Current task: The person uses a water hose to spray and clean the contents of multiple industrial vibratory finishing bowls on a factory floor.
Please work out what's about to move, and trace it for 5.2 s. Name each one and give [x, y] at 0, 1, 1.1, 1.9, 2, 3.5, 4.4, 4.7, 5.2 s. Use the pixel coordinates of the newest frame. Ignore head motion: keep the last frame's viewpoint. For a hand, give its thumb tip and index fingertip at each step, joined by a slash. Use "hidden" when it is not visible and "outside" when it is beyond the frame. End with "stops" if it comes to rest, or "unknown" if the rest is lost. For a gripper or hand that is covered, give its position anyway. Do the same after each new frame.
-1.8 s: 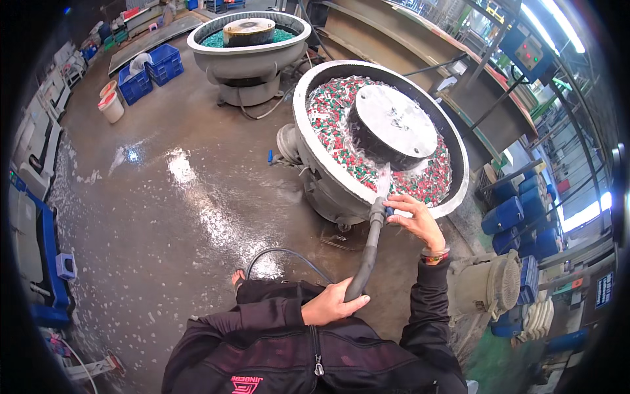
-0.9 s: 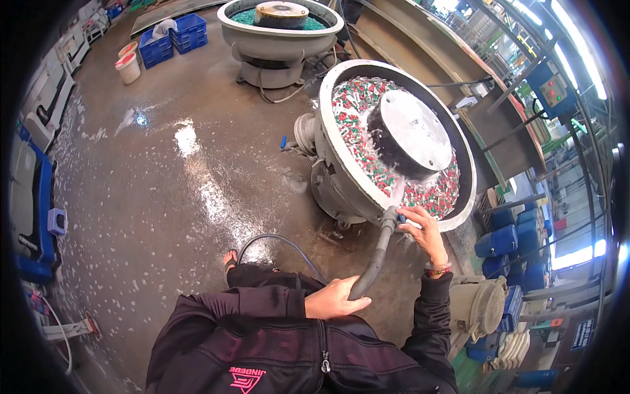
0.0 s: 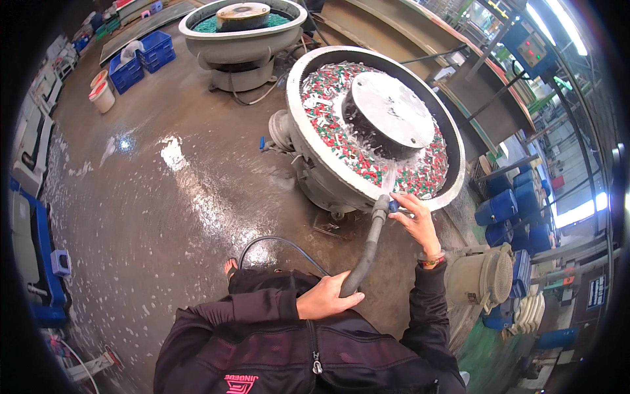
dark water hose with blue valve nozzle: [368, 252] [368, 250] [368, 251] [211, 211] [222, 250] [143, 292] [144, 277] [132, 282] [108, 280]
left hand: [363, 297]/[359, 285] [359, 287]/[351, 293] [355, 293]/[352, 290] [222, 235]/[233, 239] [211, 244]/[214, 234] [143, 313]/[147, 313] [140, 289]/[141, 288] [126, 292]/[128, 294] [106, 281]/[107, 283]
right hand: [391, 216]/[394, 195] [394, 215]/[399, 198] [394, 208]/[400, 196] [243, 283]/[237, 266] [218, 279]/[219, 265] [126, 273]/[124, 274] [139, 266]/[139, 266] [131, 274]/[131, 271] [104, 273]/[106, 271]

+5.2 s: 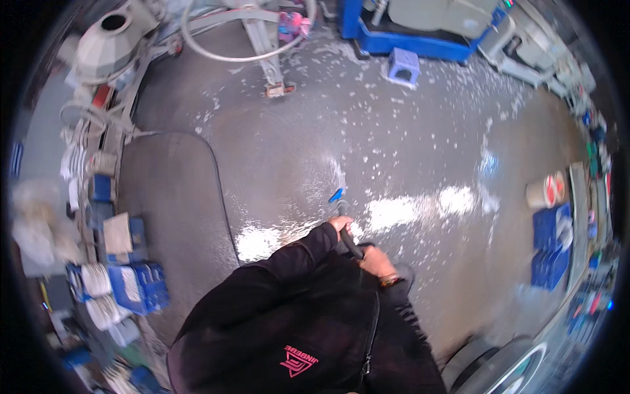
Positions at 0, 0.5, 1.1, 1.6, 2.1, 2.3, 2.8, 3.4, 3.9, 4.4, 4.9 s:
dark water hose with blue valve nozzle: [348, 241] [372, 217] [411, 201] [455, 181] [486, 211] [484, 207] [490, 183] [500, 162] [500, 146] [468, 125] [444, 94]
left hand: [353, 219]/[348, 222] [380, 201]/[375, 201] [418, 195]/[414, 195] [463, 177]/[454, 186] [434, 200]/[428, 199] [432, 209]/[427, 208] [440, 220]/[440, 226] [482, 219]/[476, 220] [470, 194]/[469, 193] [431, 144]/[429, 147] [381, 149]/[382, 149]
right hand: [355, 260]/[359, 255] [384, 233]/[386, 231] [420, 216]/[420, 216] [457, 192]/[456, 198] [480, 216]/[479, 225] [480, 216]/[480, 223] [492, 195]/[492, 200] [501, 172]/[502, 177] [500, 158]/[502, 166] [482, 142]/[485, 147] [454, 109]/[457, 112]

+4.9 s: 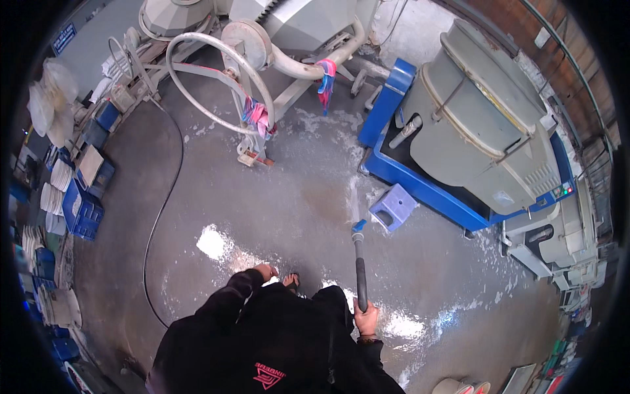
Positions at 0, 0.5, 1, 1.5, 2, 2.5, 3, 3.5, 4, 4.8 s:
dark water hose with blue valve nozzle: [361, 276] [359, 232] [338, 228] [294, 230] [261, 209] [222, 176] [204, 162] [192, 155] [188, 155] [158, 141]
left hand: [272, 275]/[276, 275] [254, 276]/[257, 276] [249, 299]/[253, 298] [235, 307]/[239, 304] [194, 305]/[198, 303] [204, 325]/[206, 323] [137, 271]/[138, 270] [128, 254]/[132, 255] [124, 217]/[126, 216] [120, 230]/[122, 228]
right hand: [354, 299]/[359, 302] [353, 255]/[359, 262] [341, 249]/[343, 254] [302, 246]/[310, 252] [265, 226]/[269, 226] [218, 190]/[223, 191] [201, 173]/[209, 171] [185, 166]/[193, 165] [180, 165]/[189, 164] [153, 153]/[161, 150]

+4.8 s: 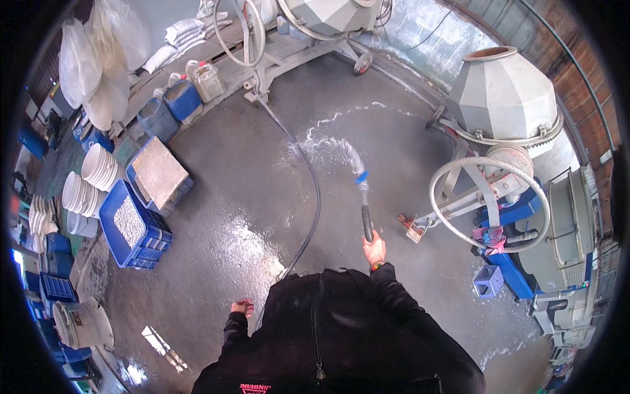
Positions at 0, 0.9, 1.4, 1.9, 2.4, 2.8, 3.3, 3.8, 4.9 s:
dark water hose with blue valve nozzle: [366, 220] [436, 295] [436, 312] [460, 361] outside outside [476, 371] [491, 335] [507, 348]
left hand: [246, 303]/[250, 300] [258, 274]/[261, 274] [302, 258]/[302, 258] [371, 247]/[368, 249] [472, 270]/[470, 272] [482, 298]/[478, 300] [492, 310]/[488, 311] [496, 324]/[489, 320] [517, 306]/[513, 300]
right hand: [362, 238]/[369, 233] [426, 305]/[428, 306] [426, 326]/[427, 326] [449, 365]/[450, 367] [423, 391]/[419, 393] outside [470, 376]/[469, 378] [497, 339]/[494, 342] [502, 347]/[500, 350]

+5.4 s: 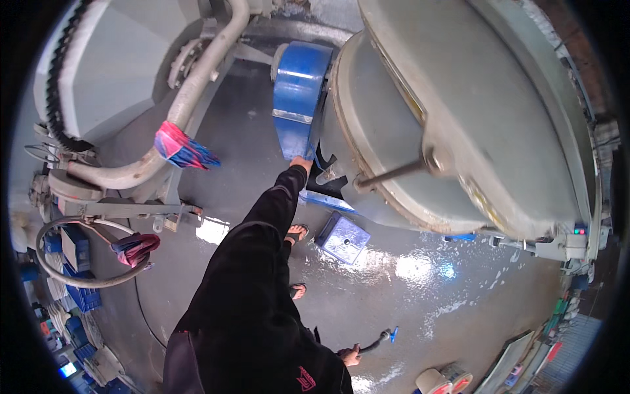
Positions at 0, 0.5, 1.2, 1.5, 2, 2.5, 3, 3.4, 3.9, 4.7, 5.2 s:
dark water hose with blue valve nozzle: [373, 345] [380, 323] [340, 283] [308, 257] [276, 223] [282, 221] [247, 257] [267, 262] [257, 258] [144, 212] [517, 8]
left hand: [309, 161]/[302, 162] [318, 155]/[317, 158] [309, 200]/[319, 210] [283, 216]/[292, 226] [290, 219]/[296, 226] [296, 228]/[292, 236] [265, 264]/[267, 274] [278, 268]/[283, 281] [272, 268]/[272, 279] [204, 280]/[212, 289] [572, 280]/[521, 309]
right hand: [360, 345]/[357, 348] [363, 328]/[361, 331] [347, 302]/[322, 308] [316, 262]/[303, 271] [421, 325]/[424, 289] [584, 175]/[597, 149] [569, 156]/[587, 132] [555, 167]/[565, 132] [560, 193]/[576, 154] [576, 172]/[585, 159] [563, 173]/[564, 161]

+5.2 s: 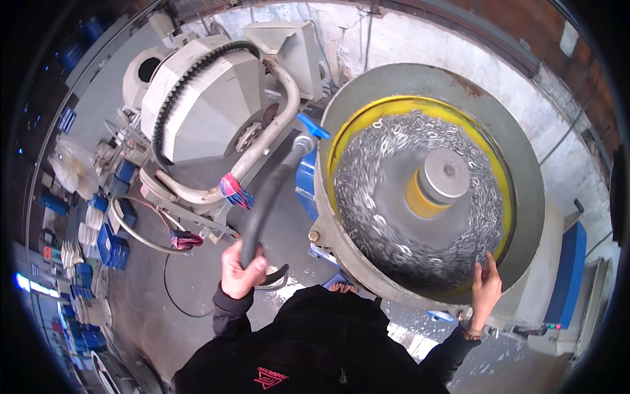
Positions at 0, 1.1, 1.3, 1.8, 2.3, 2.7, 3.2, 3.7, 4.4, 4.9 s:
dark water hose with blue valve nozzle: [264, 202] [211, 329] [211, 330] [208, 332] [205, 337] [203, 335] [205, 329] [207, 328] [353, 218] [344, 214]
left hand: [264, 258]/[257, 259] [376, 218]/[367, 213] [380, 211]/[369, 210] [377, 203]/[367, 204] [367, 203]/[359, 205] [372, 205]/[364, 207] [378, 208]/[371, 210] [383, 204]/[376, 207] [352, 241]/[345, 243] [337, 242]/[330, 251]
right hand: [478, 265]/[489, 254] [360, 237]/[359, 211] [345, 244]/[341, 220] [339, 244]/[336, 221] [332, 243]/[327, 225] [338, 243]/[334, 227] [362, 235]/[359, 220] [370, 229]/[363, 219] [492, 281]/[517, 268] [480, 280]/[496, 264]

